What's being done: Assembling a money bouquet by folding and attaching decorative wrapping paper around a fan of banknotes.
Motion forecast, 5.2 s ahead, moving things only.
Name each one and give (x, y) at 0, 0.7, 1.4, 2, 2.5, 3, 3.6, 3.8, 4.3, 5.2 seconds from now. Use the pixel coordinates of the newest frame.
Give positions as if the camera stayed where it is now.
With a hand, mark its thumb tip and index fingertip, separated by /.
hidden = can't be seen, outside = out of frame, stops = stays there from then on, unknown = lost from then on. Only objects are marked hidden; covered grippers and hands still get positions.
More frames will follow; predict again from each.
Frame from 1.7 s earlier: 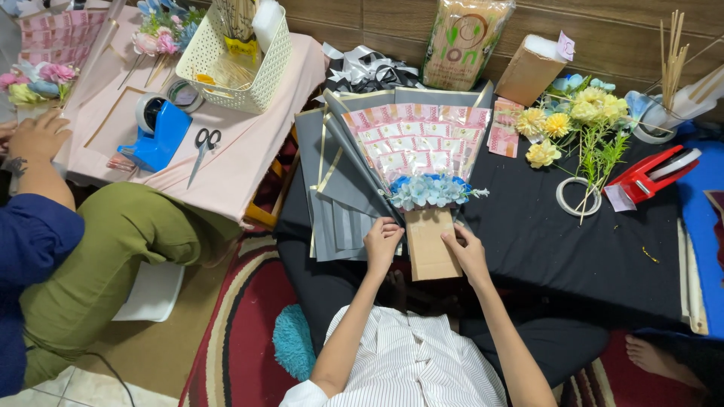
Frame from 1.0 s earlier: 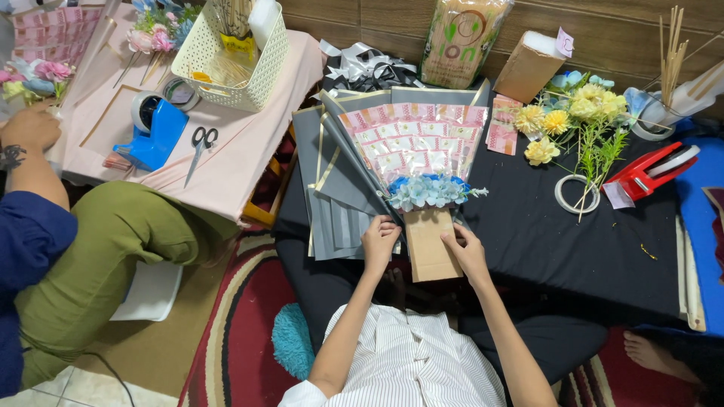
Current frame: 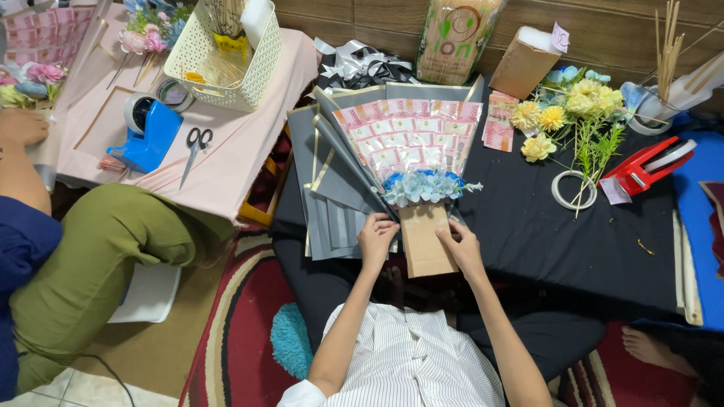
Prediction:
left hand: (398, 227)/(388, 216) (401, 224)/(390, 215) (408, 228)/(401, 216) (413, 232)/(401, 218) stops
right hand: (434, 228)/(444, 219) (434, 229)/(446, 220) (436, 230)/(447, 219) (436, 232)/(447, 221) (447, 226)/(451, 219) (463, 228)/(466, 215) (452, 222)/(455, 223) (452, 224)/(454, 225) (453, 228)/(454, 228) (454, 232)/(451, 233)

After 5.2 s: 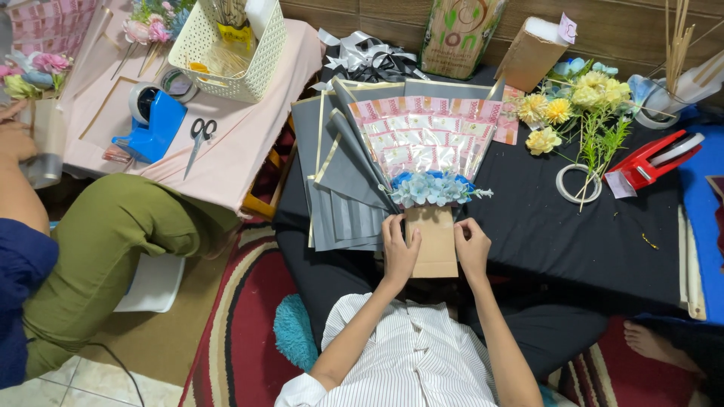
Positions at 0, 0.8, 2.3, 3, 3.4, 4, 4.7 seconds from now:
right hand: (458, 225)/(454, 226) (446, 225)/(455, 222) (446, 225)/(455, 221) (446, 222)/(455, 219) (447, 225)/(461, 218) (651, 180)/(660, 177) (649, 152)/(642, 157)

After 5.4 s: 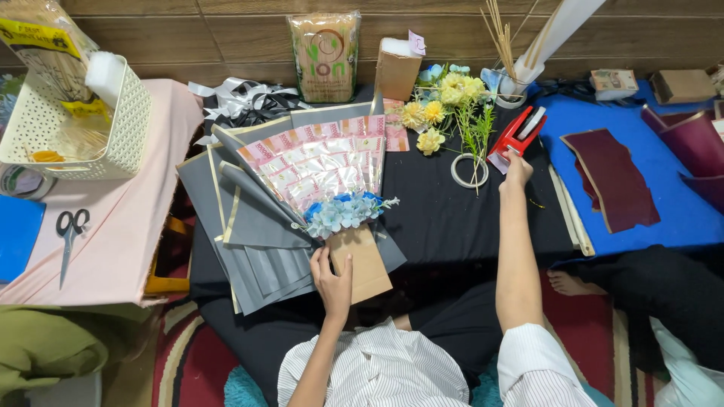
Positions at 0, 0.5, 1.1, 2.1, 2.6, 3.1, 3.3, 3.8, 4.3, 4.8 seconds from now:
folded gray wrapping paper: (266, 203) (267, 202) (266, 205) (260, 210) (260, 210) (262, 205) (263, 203) (264, 195) (267, 190) (264, 188)
left hand: (349, 257)/(328, 246) (349, 257)/(328, 246) (349, 258)/(327, 248) (346, 260)/(319, 244) (343, 267)/(299, 245) (301, 254)/(287, 234) (295, 248)/(282, 230) (273, 207)/(269, 204) (284, 211)/(273, 201) (287, 205)/(269, 195)
right hand: (507, 145)/(502, 150) (504, 149)/(501, 153) (506, 157)/(507, 159) (362, 254)/(355, 251) (343, 254)/(336, 241) (321, 264)/(329, 232) (323, 261)/(327, 229) (327, 257)/(325, 229) (318, 259)/(325, 226) (326, 256)/(324, 228)

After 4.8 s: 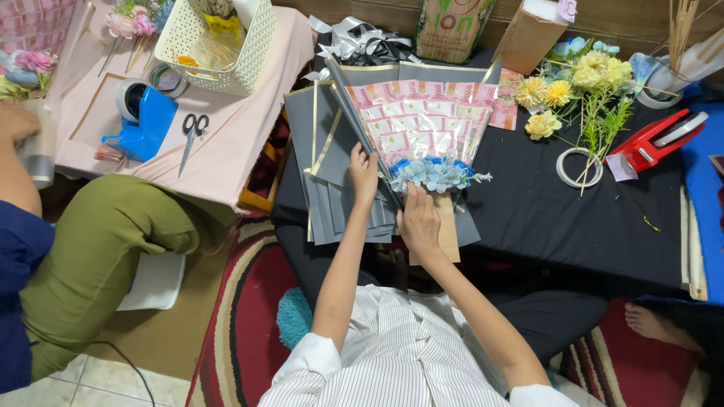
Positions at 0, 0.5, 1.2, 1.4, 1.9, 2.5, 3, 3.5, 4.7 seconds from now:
left hand: (376, 153)/(361, 140) (381, 151)/(362, 134) (402, 211)/(389, 186) (405, 212)/(389, 187) (414, 214)/(391, 186) (415, 215)/(395, 187) (421, 227)/(397, 187) stops
right hand: (402, 212)/(410, 183) (404, 211)/(412, 182) (404, 211)/(413, 182) (406, 212)/(413, 183) (427, 205)/(423, 194) (425, 205)/(417, 200) (423, 207)/(415, 202) (408, 209)/(398, 188) (406, 208)/(393, 188)

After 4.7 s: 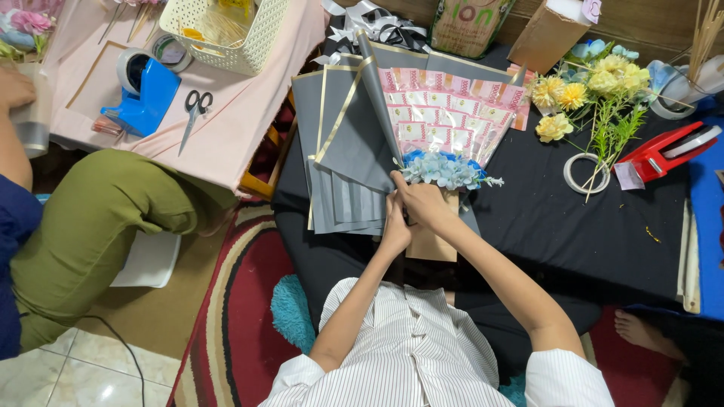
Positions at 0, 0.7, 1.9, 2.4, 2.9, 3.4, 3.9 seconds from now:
right hand: (410, 202)/(398, 181) (408, 199)/(399, 178) (416, 198)/(396, 177) (416, 201)/(398, 177) (422, 210)/(404, 173) (429, 204)/(413, 186) (429, 208)/(421, 199)

